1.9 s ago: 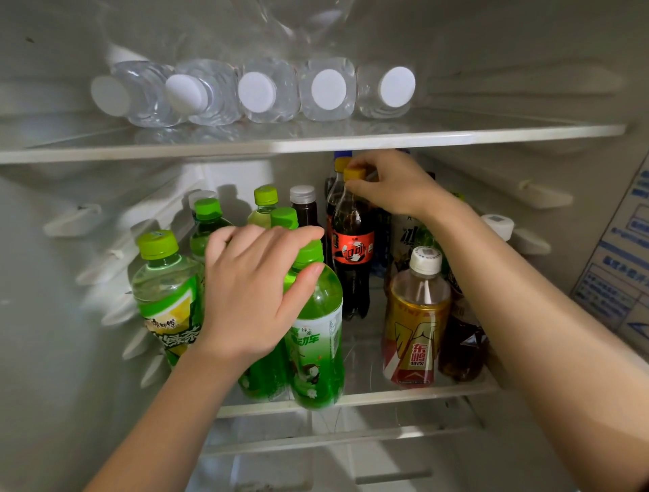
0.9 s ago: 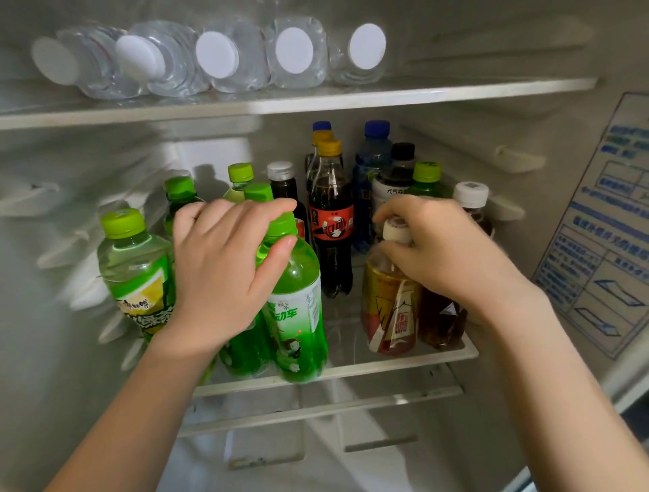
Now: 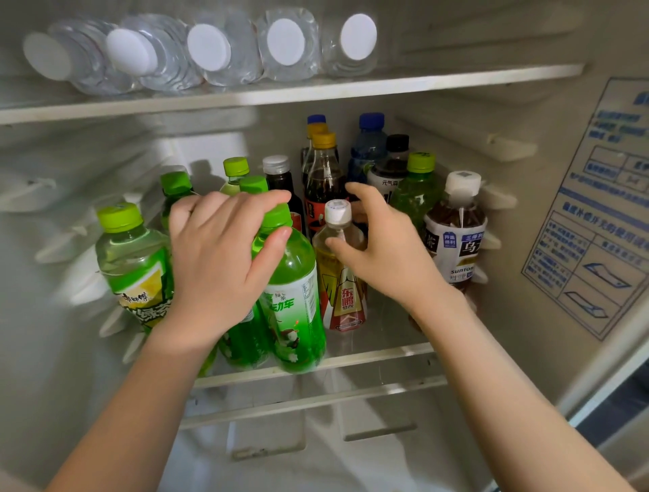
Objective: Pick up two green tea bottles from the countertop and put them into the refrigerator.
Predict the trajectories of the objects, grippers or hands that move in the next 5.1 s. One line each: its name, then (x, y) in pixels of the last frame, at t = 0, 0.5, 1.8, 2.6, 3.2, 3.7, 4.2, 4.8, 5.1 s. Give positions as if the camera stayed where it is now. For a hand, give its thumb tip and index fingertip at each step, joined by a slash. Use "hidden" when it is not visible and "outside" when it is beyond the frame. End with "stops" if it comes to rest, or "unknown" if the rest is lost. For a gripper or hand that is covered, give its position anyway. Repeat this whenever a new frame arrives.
brown oolong tea bottle with white cap: (453, 249) (453, 249) (421, 256) (433, 253) (426, 252) (449, 262) (453, 260) (428, 256) (424, 256)
dark bottle with black cap and white label: (388, 178) (388, 178) (388, 178) (388, 178) (388, 178) (388, 178) (388, 178) (388, 198) (389, 204)
left hand: (281, 214)/(281, 190) (282, 216)/(280, 193) (279, 215)/(275, 190) (279, 214)/(276, 189) (281, 213)/(277, 190) (281, 214)/(279, 191) (288, 212)/(276, 192) (406, 152)/(411, 126) (423, 172)/(428, 151)
right hand: (326, 239)/(341, 184) (328, 235)/(340, 198) (392, 285)/(430, 242) (397, 286)/(458, 257) (387, 287)/(435, 264) (398, 290)/(453, 271) (402, 289)/(453, 266) (389, 291)/(436, 266) (389, 292)/(438, 266)

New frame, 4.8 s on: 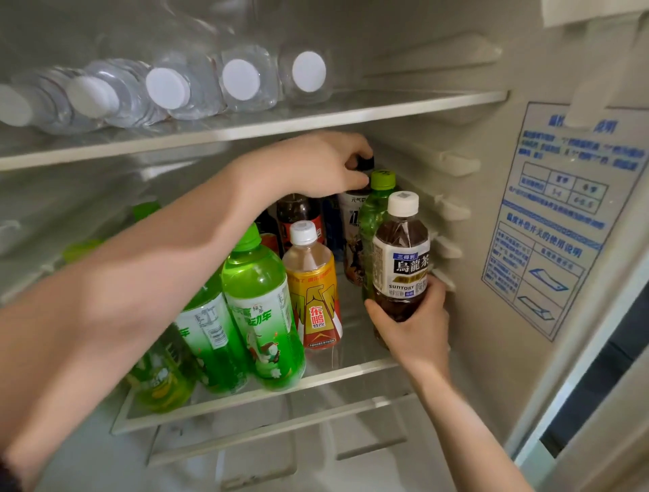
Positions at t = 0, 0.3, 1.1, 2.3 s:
left hand: (368, 173)/(373, 147) (388, 190)/(393, 169) (366, 171)/(376, 158) (263, 180)/(278, 156)
right hand: (366, 305)/(409, 279) (366, 307)/(411, 278) (362, 303)/(408, 280) (369, 313)/(397, 288)

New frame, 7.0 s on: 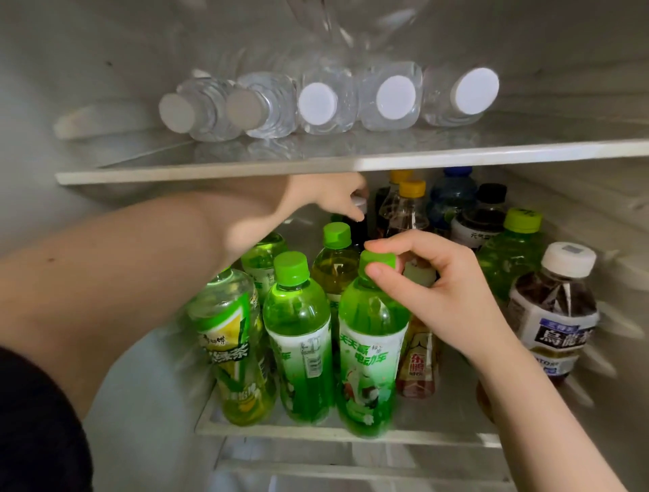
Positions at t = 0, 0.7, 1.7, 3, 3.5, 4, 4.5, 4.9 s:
green tea bottle with green and white label: (372, 345) (377, 355) (380, 363) (394, 378) (460, 423) (459, 424) (457, 407) (445, 390)
iced green tea bottle with yellow and green label: (231, 343) (231, 343) (231, 343) (214, 398) (350, 352) (351, 296) (351, 272) (346, 264)
yellowish green tea bottle with green cap: (336, 274) (336, 274) (314, 267) stops
dark tea bottle with grey cap and cream label: (357, 231) (302, 235) hidden (307, 225) stops
left hand: (364, 216)/(350, 202) (304, 217)/(308, 197) (307, 242)/(310, 229) (216, 303)/(225, 245) (368, 235)/(372, 200) (364, 199)/(361, 178) (358, 217)/(360, 202) (354, 211)/(345, 213)
right hand: (370, 267)/(362, 250) (379, 267)/(367, 247) (384, 285)/(379, 255) (407, 297)/(405, 270) (467, 320)/(478, 296) (460, 315)/(464, 285) (443, 299)/(453, 276) (428, 293)/(433, 266)

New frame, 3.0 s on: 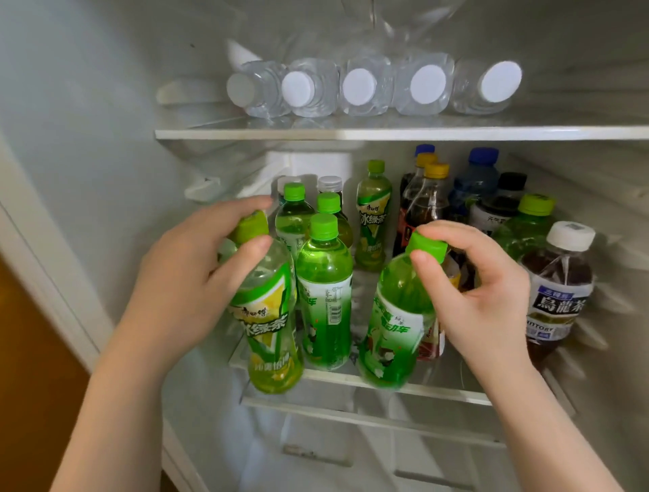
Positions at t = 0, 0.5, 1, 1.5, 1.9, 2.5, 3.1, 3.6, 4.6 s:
green tea bottle with green and white label: (403, 314) (452, 346) (452, 346) (452, 337) (444, 326) (447, 322) (449, 323) (442, 325) (423, 327)
iced green tea bottle with yellow and green label: (264, 307) (377, 287) (376, 257) (378, 242) (374, 236) (381, 226) stops
yellowish green tea bottle with green cap: (340, 231) (340, 231) (340, 231) (340, 231) (340, 231) (340, 231) (340, 231) (343, 240) (266, 286)
left hand: (271, 236)/(279, 194) (392, 193)/(398, 168) (391, 175)/(390, 157) (384, 195)/(387, 183) (380, 191)/(371, 193) (386, 188)/(375, 180) (369, 188)/(361, 168) (338, 221)/(347, 196) (278, 217)/(282, 189)
right hand: (420, 251)/(420, 230) (467, 268)/(477, 247) (462, 264)/(468, 239) (450, 254)/(460, 234) (438, 250)/(444, 228) (448, 242)/(452, 222) (454, 244)/(454, 222) (442, 247)/(444, 227) (420, 245)/(421, 224)

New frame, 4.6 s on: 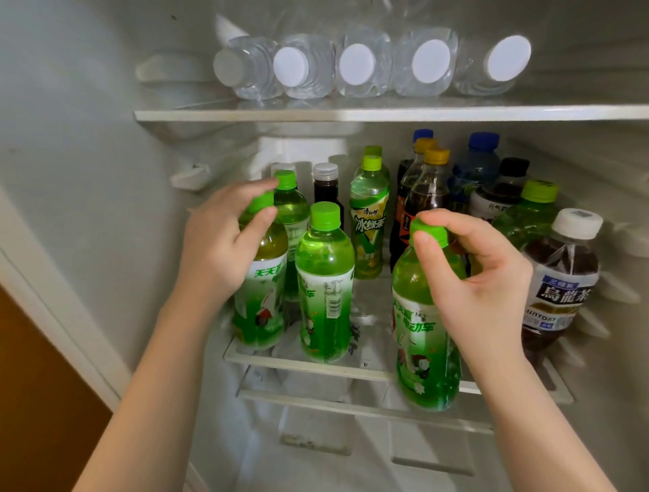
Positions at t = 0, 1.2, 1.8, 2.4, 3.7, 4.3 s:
green tea bottle with green and white label: (426, 320) (447, 313) stops
green tea bottle with green and white label: (326, 285) (308, 280) stops
dark tea bottle with grey cap and cream label: (328, 195) (328, 195) (327, 228) (342, 249) (361, 253) (363, 252)
left hand: (272, 206)/(276, 175) (330, 224)/(332, 221) (336, 179)/(340, 155) (359, 195)/(338, 190) (373, 213)/(372, 197) (376, 206)/(377, 168)
right hand: (423, 234)/(424, 212) (459, 228)/(457, 206) (462, 232)/(462, 208) stops

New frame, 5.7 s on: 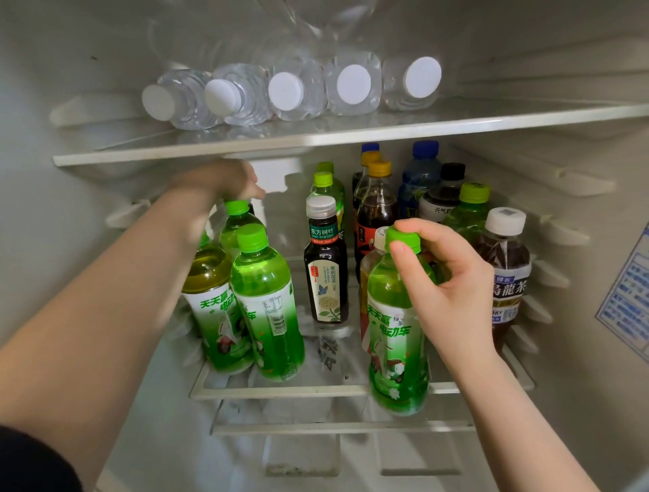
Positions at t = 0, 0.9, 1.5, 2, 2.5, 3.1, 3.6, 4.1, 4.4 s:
dark tea bottle with grey cap and white label: hidden (282, 223) (268, 193) (231, 206) (243, 230) (313, 304) (319, 310) stops
left hand: (263, 191)/(251, 185) (271, 200)/(270, 187) (243, 206)/(228, 174) (173, 242)/(150, 201) (207, 239)/(167, 173) (337, 236)/(311, 203) (351, 242)/(306, 219) (335, 264)/(321, 207) (336, 267)/(322, 206)

